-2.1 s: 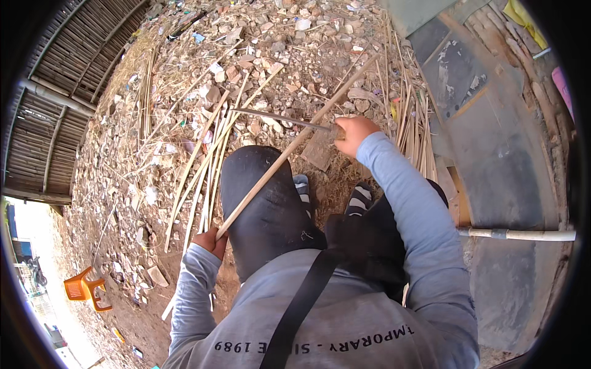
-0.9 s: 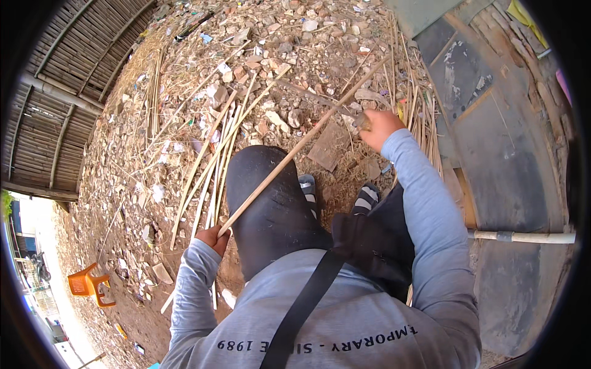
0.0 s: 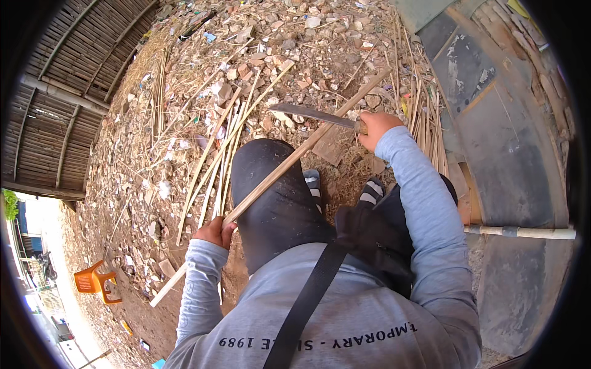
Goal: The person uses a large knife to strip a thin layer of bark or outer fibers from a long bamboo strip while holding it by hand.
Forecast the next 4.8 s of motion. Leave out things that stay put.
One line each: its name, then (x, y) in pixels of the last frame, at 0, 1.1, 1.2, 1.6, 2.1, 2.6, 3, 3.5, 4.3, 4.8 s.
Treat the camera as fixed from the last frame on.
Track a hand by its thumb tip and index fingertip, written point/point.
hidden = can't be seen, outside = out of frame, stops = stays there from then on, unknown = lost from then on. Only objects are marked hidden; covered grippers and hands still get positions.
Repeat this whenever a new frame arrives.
large knife with wooden handle: (319, 116) (326, 97) (321, 106) (300, 131) (299, 134) (306, 115) (304, 113) (297, 115) (296, 123) (300, 113)
left hand: (234, 224)/(222, 228) (241, 222)/(230, 233) (241, 223)/(231, 232) (242, 226)/(231, 235) (237, 227)/(229, 236) (238, 225)/(228, 233) stops
right hand: (362, 138)/(366, 122) (358, 131)/(362, 123) (362, 132)/(366, 123) (348, 148)/(354, 133) (348, 143)/(361, 127) (354, 137)/(358, 125) (354, 137)/(356, 124) (345, 139)/(343, 125) (349, 141)/(351, 128) (349, 140)/(352, 125)

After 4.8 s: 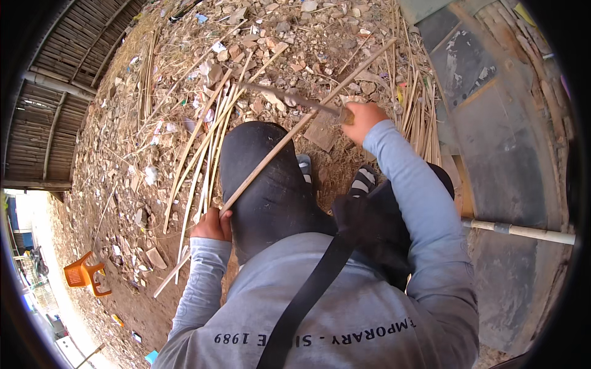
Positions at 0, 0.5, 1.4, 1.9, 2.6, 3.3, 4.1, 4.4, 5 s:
large knife with wooden handle: (295, 98) (312, 93) (309, 88) (296, 105) (302, 93) (300, 102) (309, 101) (297, 90) (292, 105)
right hand: (345, 128)/(349, 112) (352, 122)/(363, 104) (349, 124)/(352, 110) (350, 127)/(351, 114) (352, 122)/(354, 114) (348, 128)/(349, 114) (344, 129)/(343, 114) (344, 125)/(347, 110) (337, 130)/(335, 114)

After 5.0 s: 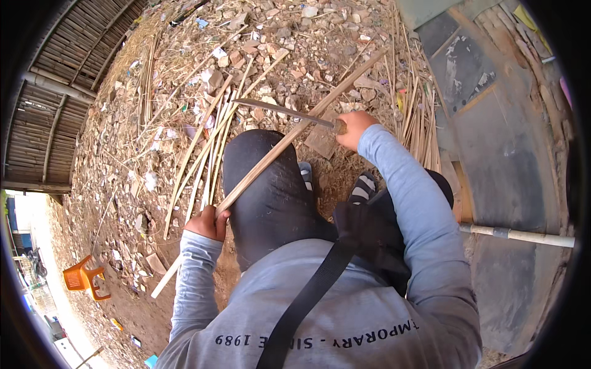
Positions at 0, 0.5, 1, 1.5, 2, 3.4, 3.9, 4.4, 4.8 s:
large knife with wooden handle: (292, 113) (280, 121) (276, 136) (305, 104) (298, 101) (293, 97) (298, 96) (277, 129) (297, 119)
left hand: (226, 214)/(213, 220) (224, 215)/(216, 220) (224, 217)/(214, 222) (223, 215)/(211, 219) (226, 212)/(214, 219) (231, 214)/(218, 224) (230, 213)/(219, 222) (232, 222)/(223, 230) (231, 227)/(221, 234)
right hand: (338, 137)/(335, 120) (336, 140)/(334, 126) (338, 140)/(336, 127) (343, 133)/(344, 122) (340, 132)/(341, 120) (337, 136)/(336, 121) (344, 127)/(341, 111) (341, 134)/(341, 123) (349, 136)/(348, 124)

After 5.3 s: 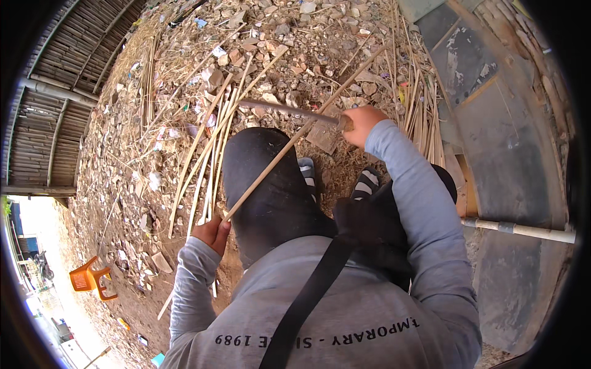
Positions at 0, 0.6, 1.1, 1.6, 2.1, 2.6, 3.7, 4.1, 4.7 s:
large knife with wooden handle: (295, 112) (314, 105) (298, 103) (310, 109) (334, 84) (332, 81) (308, 96) (306, 95) (299, 112)
left hand: (229, 223)/(221, 229) (230, 220)/(222, 225) (230, 218)/(221, 222) (230, 221)/(221, 222) (229, 214)/(220, 219) (226, 216)/(217, 221) (230, 220)/(220, 225) (228, 222)/(222, 221) (215, 219)/(207, 228)
right hand: (345, 135)/(345, 121) (343, 137)/(343, 124) (347, 130)/(344, 118) (346, 131)/(346, 118) (365, 114)/(367, 105) (361, 115)/(363, 107) (353, 124)/(355, 106) (353, 125)/(356, 108) (354, 133)/(354, 119)

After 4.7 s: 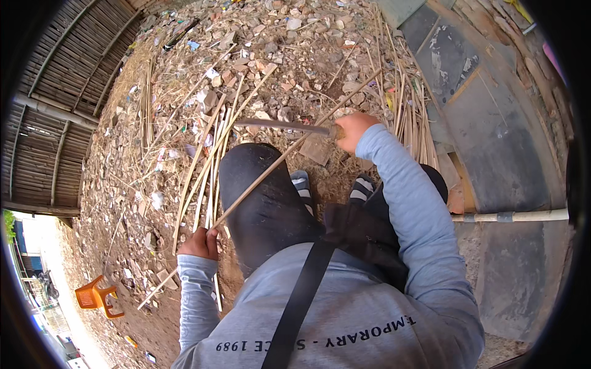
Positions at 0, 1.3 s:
large knife with wooden handle: (289, 125) (346, 104)
right hand: (343, 141)/(343, 128) (373, 129)/(373, 123)

